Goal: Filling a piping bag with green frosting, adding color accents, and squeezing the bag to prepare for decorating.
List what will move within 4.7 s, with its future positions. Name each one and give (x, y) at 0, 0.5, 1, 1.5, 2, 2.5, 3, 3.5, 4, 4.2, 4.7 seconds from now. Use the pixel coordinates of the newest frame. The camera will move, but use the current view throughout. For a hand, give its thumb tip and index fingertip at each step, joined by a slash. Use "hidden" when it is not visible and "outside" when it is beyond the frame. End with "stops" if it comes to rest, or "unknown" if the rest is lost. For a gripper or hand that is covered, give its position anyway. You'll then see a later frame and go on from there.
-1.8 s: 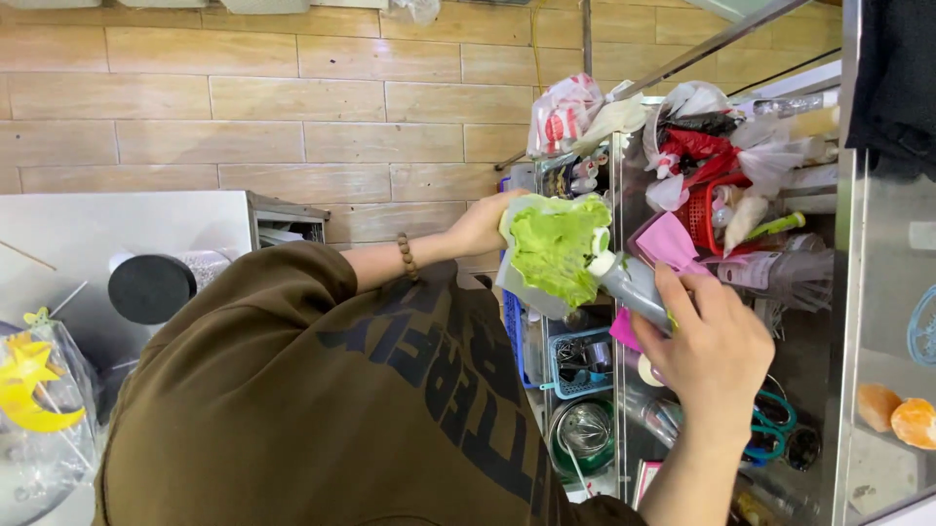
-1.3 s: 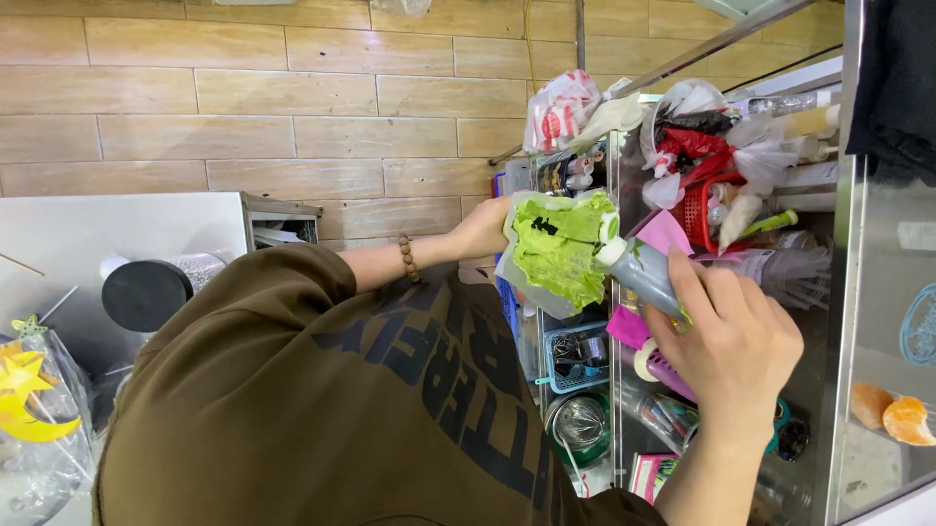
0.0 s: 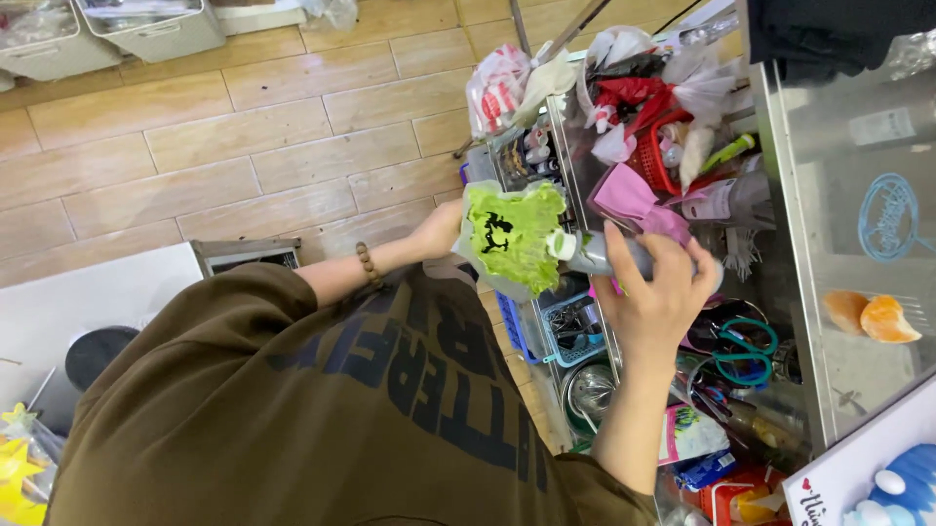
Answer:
piping bag of green frosting: (512, 238) (517, 239) (472, 233) (488, 251) (551, 279) (569, 387) (526, 492) outside outside outside outside
food coloring squeeze bottle: (603, 254) (639, 213) (644, 244) (657, 243) (657, 243) (657, 243) (657, 243) hidden hidden hidden hidden
left hand: (485, 236)/(490, 206) (491, 239)/(497, 209) (453, 248)/(454, 226) (465, 258)/(468, 233) (542, 287)/(570, 228) (622, 389)/(659, 366) outside outside outside outside outside
right hand: (607, 273)/(621, 232) (611, 257)/(624, 220) (608, 246)/(630, 242) (567, 284)/(613, 292) (539, 307)/(550, 300) (543, 397)/(548, 387) (538, 493)/(544, 495) outside outside outside outside

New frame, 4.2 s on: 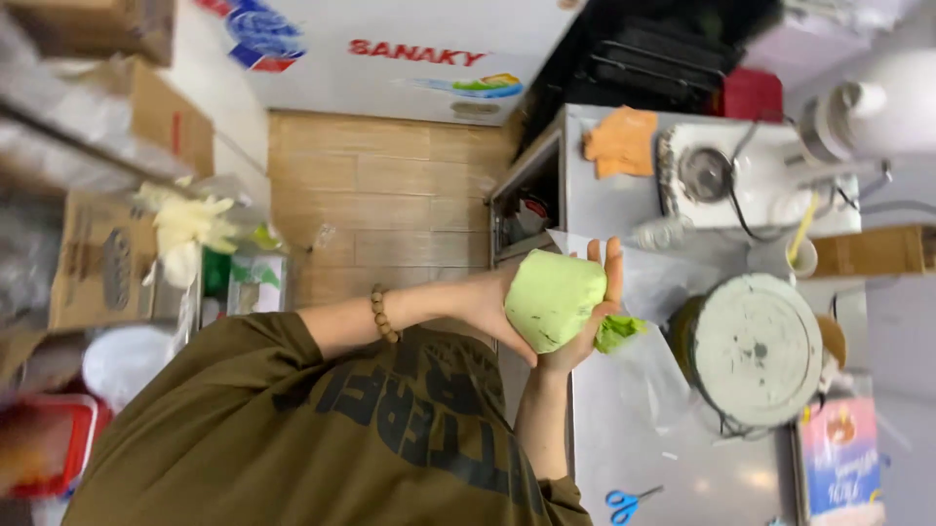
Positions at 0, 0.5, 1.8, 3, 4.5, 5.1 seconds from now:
piping bag of green frosting: (556, 300) (629, 251) (662, 247) (700, 245) (715, 272) (709, 240)
left hand: (529, 365)/(571, 298) (579, 290)/(651, 250) (630, 272)/(646, 260) (674, 241)/(701, 232) (651, 254)/(684, 245) (662, 244)/(687, 234)
right hand: (626, 316)/(626, 261) (674, 272)/(702, 247) (723, 264)/(755, 237) (745, 278)/(772, 254) (777, 311)/(775, 282) (760, 283)/(780, 259)

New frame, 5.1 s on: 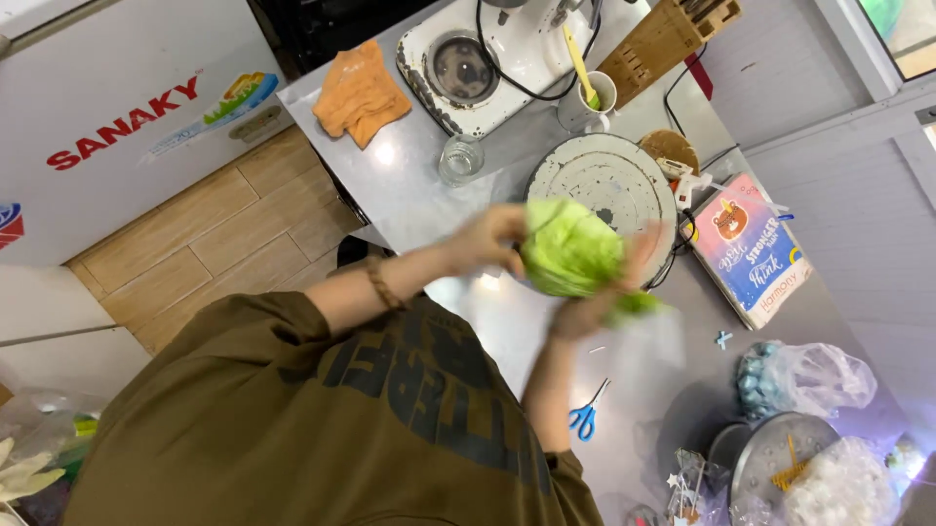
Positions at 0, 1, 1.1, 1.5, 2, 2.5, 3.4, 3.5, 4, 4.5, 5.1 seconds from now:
piping bag of green frosting: (573, 250) (560, 281) (542, 290) (518, 279) (574, 298) (570, 279) (595, 268) (587, 265) (586, 272) (577, 278) (565, 277)
left hand: (534, 283)/(555, 245) (506, 288)/(528, 263) (505, 288)/(520, 281) (529, 262)/(543, 252) (546, 366)/(561, 322) (545, 353)/(574, 285) (559, 312)/(595, 268) (548, 298)/(595, 259) (516, 286)/(549, 245) (545, 325)/(566, 282) (541, 329)/(565, 283)
right hand: (640, 278)/(648, 228) (626, 268)/(625, 224) (612, 272)/(599, 231) (555, 289)/(533, 252) (627, 277)/(629, 219) (627, 280)/(627, 228) (623, 285)/(636, 234) (616, 288)/(644, 244) (663, 287)/(657, 240) (646, 298)/(653, 243) (636, 303)/(643, 248)

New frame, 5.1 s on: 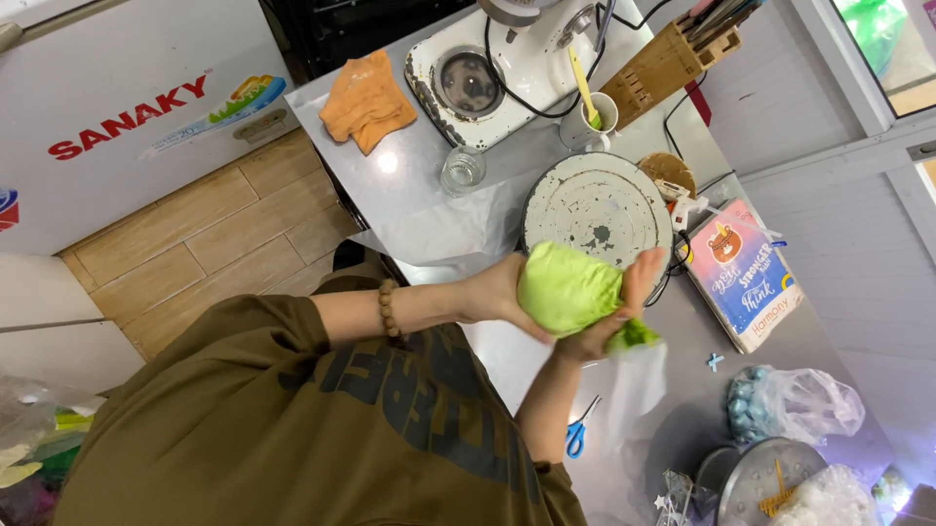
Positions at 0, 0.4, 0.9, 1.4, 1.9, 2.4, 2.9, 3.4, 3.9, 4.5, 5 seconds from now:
piping bag of green frosting: (570, 289) (539, 289) (580, 303) (578, 310) (595, 300) (572, 303) (569, 285) (584, 308) (570, 317) (563, 307) (579, 287)
left hand: (545, 339)/(570, 295) (533, 318)/(555, 295) (532, 306)/(559, 258) (550, 370)/(601, 297) (559, 344)/(601, 294) (550, 360)/(593, 283) (548, 340)/(582, 297) (526, 351)/(555, 309) (541, 330)/(566, 258) (541, 340)/(558, 296) (552, 324)/(591, 242)
right hand: (639, 318)/(649, 265) (598, 335)/(610, 284) (628, 353)/(640, 303) (605, 309)/(640, 279) (614, 310)/(640, 261) (618, 294)/(605, 247) (603, 305)/(620, 264) (669, 298)/(646, 269) (673, 313)/(641, 330) (678, 300)/(628, 325) (649, 303)/(657, 263)

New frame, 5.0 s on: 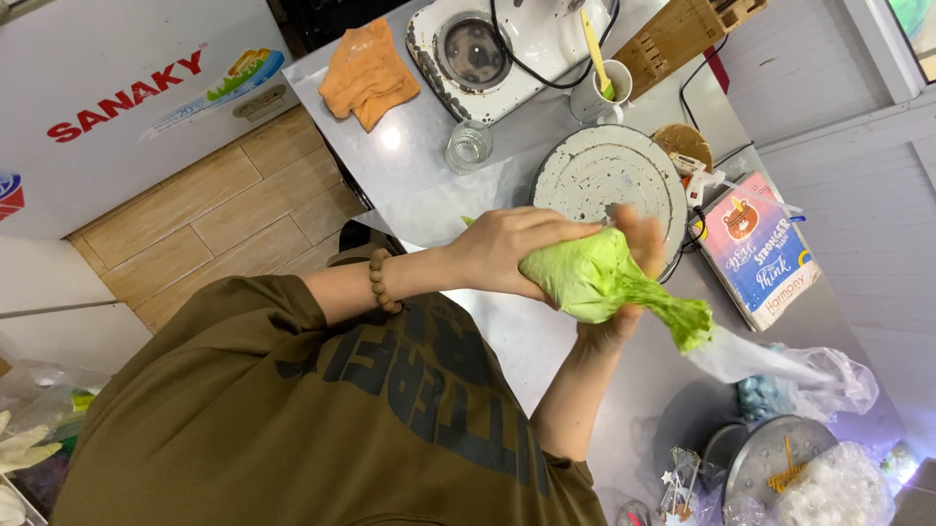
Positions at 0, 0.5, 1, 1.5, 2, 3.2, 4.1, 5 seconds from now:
piping bag of green frosting: (582, 273) (639, 299) (613, 300) (568, 296) (577, 283) (574, 278) (541, 262) (551, 255)
left hand: (553, 312)/(594, 226) (529, 241)/(538, 207) (541, 250)/(533, 239) (538, 356)/(550, 301) (562, 286)/(582, 272) (563, 336)/(582, 290) (552, 281)/(567, 260) (539, 222)/(554, 215)
right hand: (655, 289)/(664, 247) (757, 347)/(701, 350) (714, 329)/(670, 342) (629, 318)/(653, 272) (625, 300)/(634, 252) (612, 304)/(634, 246) (559, 283)/(573, 239) (560, 305)/(564, 264)

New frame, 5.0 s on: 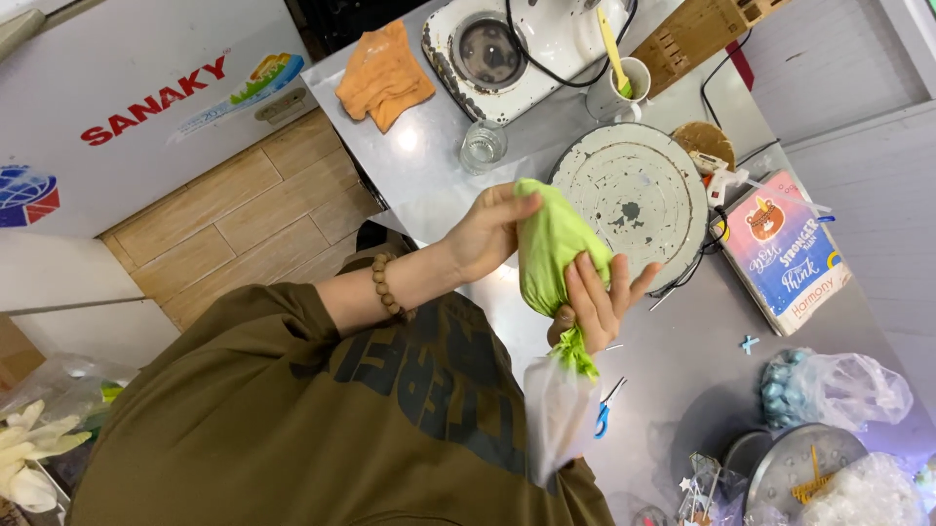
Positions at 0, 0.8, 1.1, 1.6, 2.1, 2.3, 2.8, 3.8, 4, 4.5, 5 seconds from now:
piping bag of green frosting: (557, 254) (588, 257) (592, 263) (564, 256) (563, 259) (560, 252) (560, 272) (591, 262) (579, 278) (588, 284) (598, 268)
left hand: (544, 221)/(560, 213) (570, 302)/(590, 265) (549, 297)/(569, 266) (571, 283)/(586, 258) (549, 266)/(559, 242) (551, 297)/(561, 242) (547, 308)/(560, 268) (566, 314)/(605, 273) (567, 332)/(598, 272) (570, 345)/(604, 281) (549, 296)/(576, 257)
right hand: (566, 305)/(571, 263) (626, 276)/(649, 213) (664, 260)/(677, 205) (606, 273)/(624, 212) (621, 275)/(638, 216) (606, 266)/(615, 211) (608, 271)/(617, 218) (632, 286)/(648, 241) (611, 272)/(610, 223) (632, 308)/(649, 260) (657, 314)/(665, 257)

